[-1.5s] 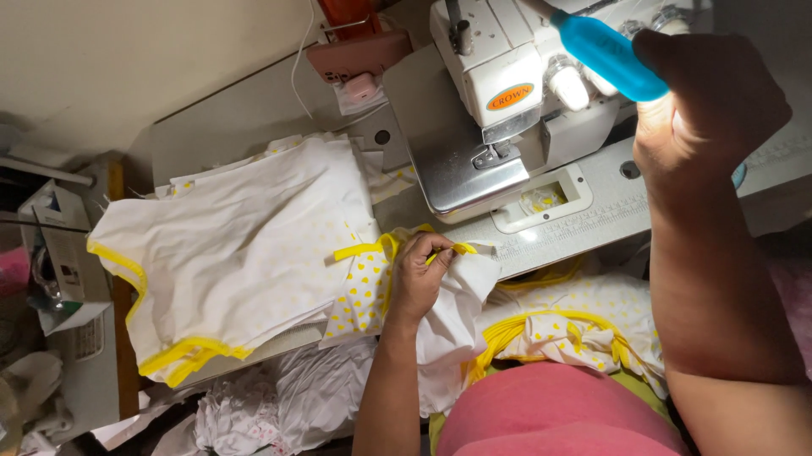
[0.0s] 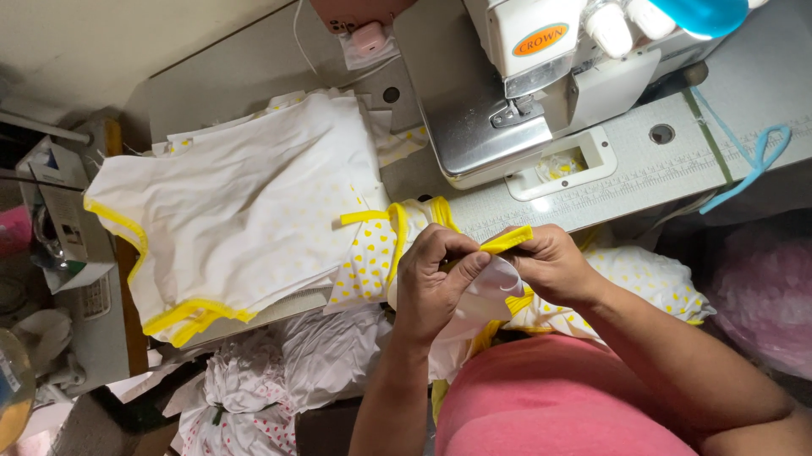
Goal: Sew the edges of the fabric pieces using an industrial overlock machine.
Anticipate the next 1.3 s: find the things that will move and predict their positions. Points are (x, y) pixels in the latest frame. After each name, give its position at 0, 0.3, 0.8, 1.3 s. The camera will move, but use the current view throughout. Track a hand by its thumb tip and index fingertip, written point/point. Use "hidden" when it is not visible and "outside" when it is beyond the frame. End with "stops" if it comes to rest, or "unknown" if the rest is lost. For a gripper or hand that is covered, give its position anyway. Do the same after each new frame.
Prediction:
white baby garment with yellow trim and yellow dots: (457, 279) (461, 281) (462, 281) (482, 313)
left hand: (488, 253)/(475, 248) (487, 254)/(480, 252) (464, 258)/(454, 259) (449, 311)/(437, 295)
right hand: (494, 260)/(482, 251) (510, 269)/(496, 260) (499, 257)/(494, 265) (510, 354)/(471, 353)

